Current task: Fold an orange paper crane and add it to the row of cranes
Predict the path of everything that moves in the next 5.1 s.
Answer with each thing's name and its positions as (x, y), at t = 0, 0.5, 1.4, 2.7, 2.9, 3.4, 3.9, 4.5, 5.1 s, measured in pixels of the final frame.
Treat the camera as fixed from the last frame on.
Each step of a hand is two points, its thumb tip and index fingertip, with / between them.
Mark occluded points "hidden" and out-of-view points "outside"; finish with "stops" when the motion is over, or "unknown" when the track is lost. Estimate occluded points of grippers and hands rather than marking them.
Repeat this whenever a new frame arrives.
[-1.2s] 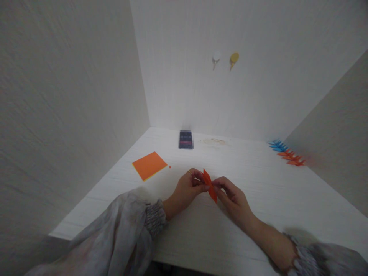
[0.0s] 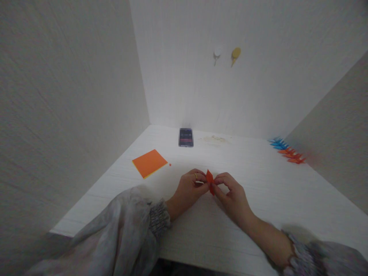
partly folded orange paper crane: (210, 182) (209, 178) (207, 174) (215, 230) (214, 229) stops
left hand: (210, 184)/(212, 185) (208, 181)/(214, 181) (210, 180)/(212, 182) (223, 226)/(213, 222) (222, 225)/(215, 223) (215, 223)/(210, 222) stops
right hand: (213, 184)/(213, 187) (216, 186)/(210, 183) (216, 188)/(210, 185) (225, 215)/(224, 211) (226, 213)/(227, 210) (221, 212)/(220, 210) (220, 208)/(221, 209) (218, 205)/(218, 208) (219, 203)/(220, 208)

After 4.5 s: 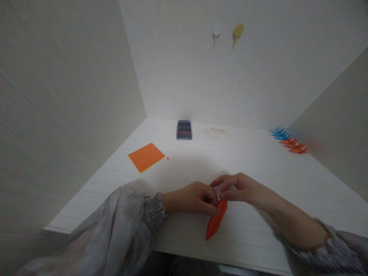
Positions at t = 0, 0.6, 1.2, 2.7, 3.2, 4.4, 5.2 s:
partly folded orange paper crane: (217, 219) (217, 218) (219, 211) (218, 194) (216, 194) (213, 186) (214, 185)
left hand: (218, 214)/(212, 213) (220, 213)/(213, 214) (220, 206)/(215, 208) (218, 191)/(218, 189) (219, 193)/(216, 189) (218, 188)/(213, 181) (217, 189)/(213, 181)
right hand: (220, 197)/(220, 200) (222, 195)/(222, 199) (220, 186)/(219, 192) (220, 191)/(220, 186) (218, 188)/(219, 187) (217, 186)/(216, 186) (217, 185)/(218, 184)

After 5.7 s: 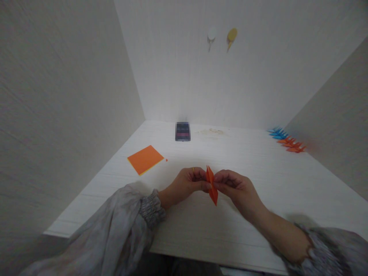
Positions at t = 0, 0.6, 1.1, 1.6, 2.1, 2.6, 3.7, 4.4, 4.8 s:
partly folded orange paper crane: (212, 186) (208, 181) (210, 185) (210, 185) (209, 185) (204, 184) (205, 188) stops
left hand: (213, 187)/(210, 182) (213, 179)/(209, 179) (214, 183)/(210, 181) (214, 182)/(212, 182) (213, 179)/(212, 181) (203, 180)/(200, 174) (199, 191)/(204, 194) (200, 195)/(207, 197) (203, 195)/(208, 196)
right hand: (215, 184)/(216, 182) (214, 185)/(213, 181) (213, 184)/(217, 179) (212, 184)/(215, 177) (212, 183)/(212, 181) (208, 182)/(205, 182) (209, 197)/(204, 194) (209, 196)/(208, 195) (210, 196)/(205, 193)

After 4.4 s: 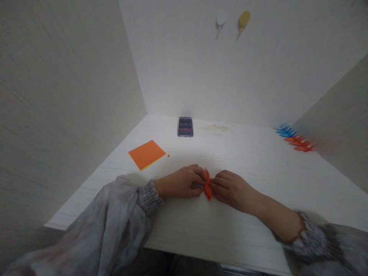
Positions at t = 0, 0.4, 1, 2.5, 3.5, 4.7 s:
left hand: (203, 190)/(210, 193) (205, 191)/(210, 192) (206, 185)/(211, 184) (206, 178)/(208, 168) (208, 179)/(207, 178) (209, 178)/(207, 174)
right hand: (212, 192)/(210, 191) (213, 192)/(207, 189) (209, 182)/(207, 185) (211, 177)/(212, 183) (213, 186)/(208, 185) (215, 184)/(211, 185)

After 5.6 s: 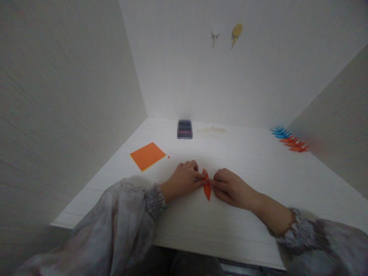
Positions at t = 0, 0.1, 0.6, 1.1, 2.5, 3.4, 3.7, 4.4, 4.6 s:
partly folded orange paper crane: (206, 185) (207, 185) (207, 185) (207, 185) (208, 186) (214, 181) (217, 191) (211, 187) (209, 186)
left hand: (208, 183)/(208, 178) (208, 183)/(208, 178) (209, 183)/(208, 178) (208, 184)/(208, 174) (204, 186)/(210, 186) (206, 178)/(210, 180) (210, 188)/(212, 180) (206, 187)/(210, 186) (205, 188)/(207, 189)

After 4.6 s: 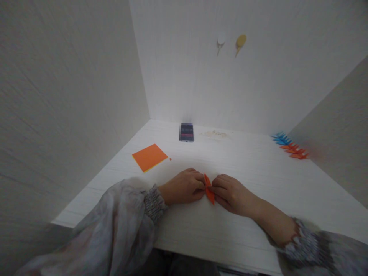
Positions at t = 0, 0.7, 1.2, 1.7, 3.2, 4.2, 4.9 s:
partly folded orange paper crane: (209, 189) (208, 184) (209, 185) (208, 184) (209, 183) (207, 182) (207, 185)
left hand: (206, 192)/(207, 193) (207, 191)/(208, 191) (206, 190)/(207, 189) (206, 190)/(209, 190) (206, 187)/(207, 188) (206, 187)/(206, 182) (206, 187)/(209, 182)
right hand: (213, 194)/(210, 194) (212, 189)/(208, 190) (214, 192)/(210, 193) (214, 190)/(209, 193) (211, 188)/(209, 189) (208, 187)/(212, 189) (209, 188)/(208, 186)

